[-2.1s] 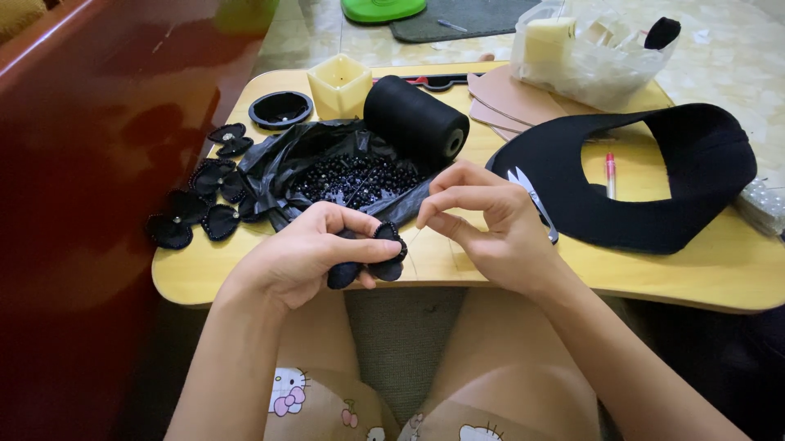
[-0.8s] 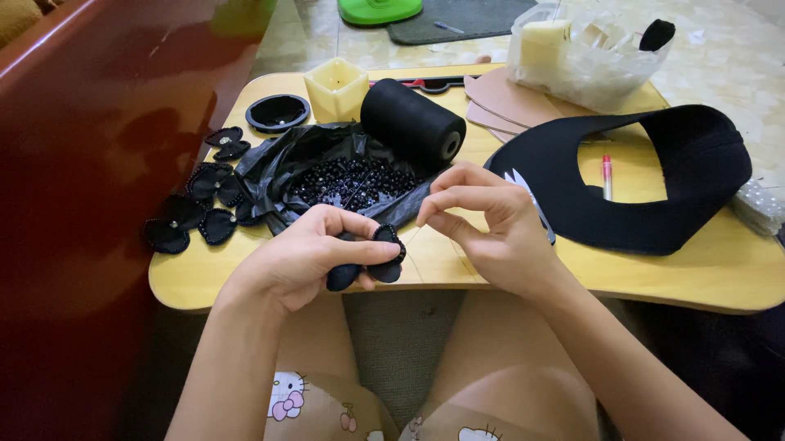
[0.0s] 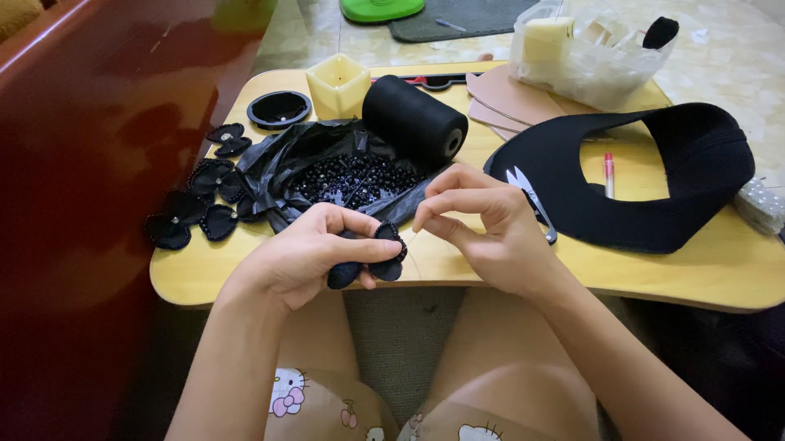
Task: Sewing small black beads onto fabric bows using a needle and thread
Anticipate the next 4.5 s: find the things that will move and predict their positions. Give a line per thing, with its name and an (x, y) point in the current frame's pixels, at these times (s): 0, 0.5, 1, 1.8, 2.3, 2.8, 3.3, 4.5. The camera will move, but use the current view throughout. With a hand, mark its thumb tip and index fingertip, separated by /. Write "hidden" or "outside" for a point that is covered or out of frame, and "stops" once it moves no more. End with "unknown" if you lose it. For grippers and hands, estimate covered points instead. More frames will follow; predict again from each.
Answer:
black fabric bow with rhinestone band: (367, 257) (367, 256) (367, 255) (366, 249) (368, 234) (361, 223) (238, 184) (416, 251)
sewing needle with black thread: (412, 235) (411, 237) (409, 234) (395, 243) (393, 224) (391, 232) (428, 196) (430, 216)
left hand: (388, 250)/(389, 255) (389, 249)/(392, 253) (388, 249)/(387, 254) (385, 239)/(388, 243) (375, 214)/(380, 217) (366, 191)/(374, 198) (210, 154)/(224, 158) (425, 222)/(420, 210)
right hand: (425, 226)/(420, 229) (423, 228)/(418, 230) (425, 227)/(419, 227) (412, 234)/(404, 226) (395, 268)/(383, 205) (399, 242)/(398, 234) (431, 206)/(431, 212) (427, 224)/(426, 239)

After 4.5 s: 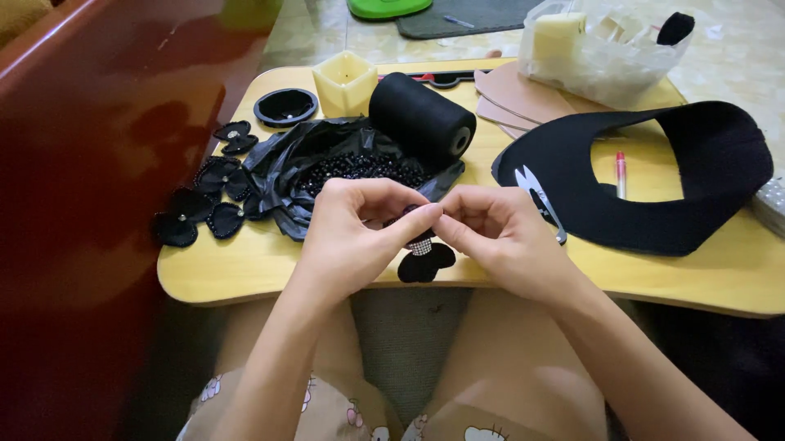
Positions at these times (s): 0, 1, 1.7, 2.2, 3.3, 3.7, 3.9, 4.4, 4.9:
black fabric bow with rhinestone band: (422, 247) (392, 228) (314, 217) (333, 221) (359, 212) (352, 201) stops
sewing needle with black thread: (437, 212) (453, 185) hidden hidden hidden hidden (500, 180) (486, 166) (480, 165)
left hand: (432, 218)/(426, 206) (397, 192)/(395, 186) (305, 189)/(306, 189) (325, 192)/(325, 193) (344, 149)/(335, 142) (461, 166)/(457, 180) (498, 196)/(490, 196) (477, 205)/(481, 209) (417, 166)/(430, 167)
right hand: (434, 220)/(432, 236) (459, 189)/(504, 237) (572, 103)/(588, 176) (570, 107)/(583, 177) (541, 125)/(555, 191) (521, 135)/(530, 199) (508, 134)/(502, 206) (488, 160)/(499, 224) (490, 162)/(502, 222)

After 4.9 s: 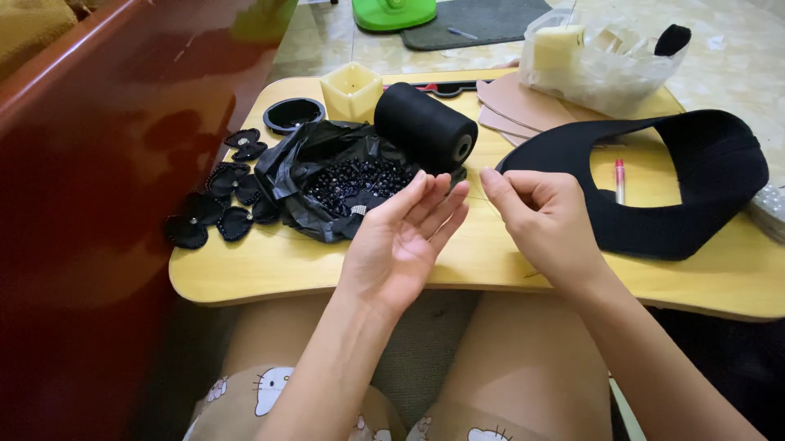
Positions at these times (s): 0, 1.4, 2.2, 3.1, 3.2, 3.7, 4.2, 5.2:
sewing needle with black thread: (481, 175) (401, 207) (441, 216) (460, 196) (463, 204) (471, 183) (462, 211) (470, 184)
left hand: (419, 177)/(432, 177) (383, 218)/(393, 203) (428, 218)/(415, 188) (432, 224)/(447, 239) (427, 211)/(439, 227) (431, 227)/(439, 237) (412, 197)/(419, 214) (457, 229)/(456, 224)
right hand: (491, 172)/(503, 231) (558, 148)/(567, 117) (447, 231)/(435, 206) (481, 205)/(484, 202) (483, 209)/(480, 206) (488, 196)/(488, 193) (471, 220)/(471, 210) (486, 195)/(484, 193)

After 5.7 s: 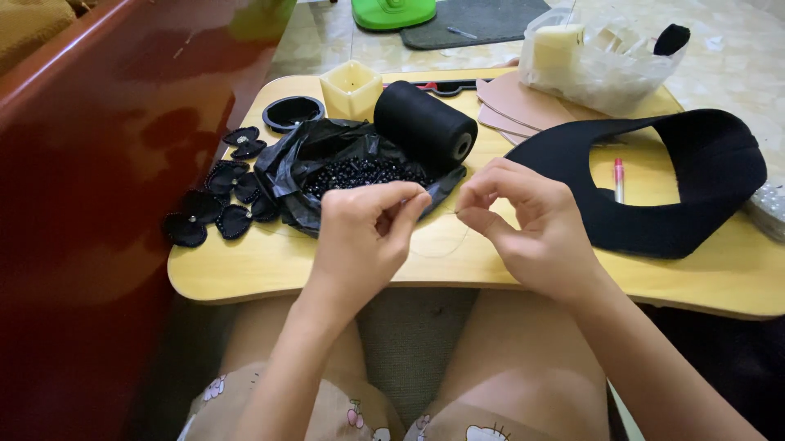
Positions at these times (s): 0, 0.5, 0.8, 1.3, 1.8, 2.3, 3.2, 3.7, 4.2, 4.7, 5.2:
sewing needle with black thread: (453, 213) (462, 201) (438, 225) (464, 208) (454, 188) (441, 224) (534, 138) (523, 155) (544, 135) (482, 170) (455, 150)
left hand: (421, 204)/(422, 199) (444, 221)/(450, 214) (411, 211)/(417, 208) (452, 224)/(451, 223) (462, 233)/(463, 227) (424, 219)/(429, 212) (426, 189)/(412, 241) (475, 229)/(447, 262) (492, 224)/(475, 248) (407, 232)/(420, 230) (387, 216)/(405, 214)
right hand: (465, 220)/(464, 214) (477, 207)/(472, 203) (455, 230)/(451, 222) (479, 205)/(470, 208) (472, 200)/(473, 197) (449, 233)/(451, 228) (526, 158)/(534, 173) (519, 174)/(520, 176) (540, 155)/(545, 158) (479, 174)/(485, 173) (456, 156)/(461, 158)

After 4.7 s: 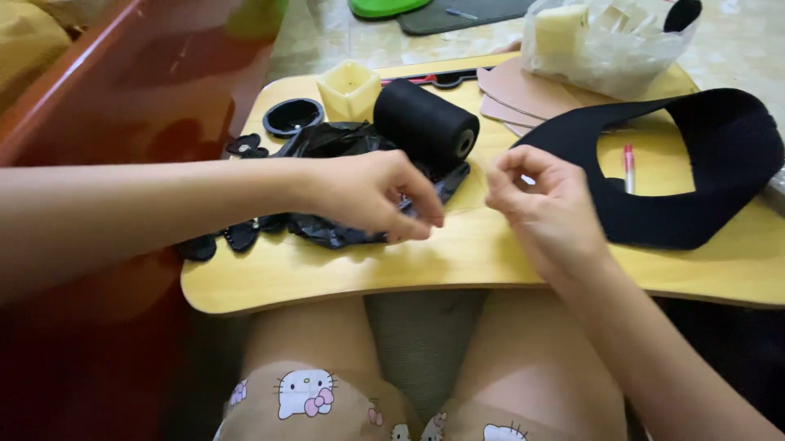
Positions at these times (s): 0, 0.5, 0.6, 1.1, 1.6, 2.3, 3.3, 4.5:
sewing needle with black thread: (487, 168) (459, 149) (460, 144) (435, 118) (460, 116) (505, 130) (512, 139) (505, 162)
left hand: (414, 234)/(427, 230) (394, 218)/(411, 215) (391, 212)/(413, 208) (367, 198)/(391, 190) (404, 188)/(417, 176) (346, 204)/(351, 202) (349, 207)/(353, 210) (391, 214)/(395, 217)
right hand: (484, 172)/(491, 171) (460, 155)/(466, 157) (461, 151)/(468, 152) (435, 125)/(442, 127) (452, 115)/(461, 118) (511, 135)/(515, 135) (518, 149)/(522, 151) (507, 169)/(511, 171)

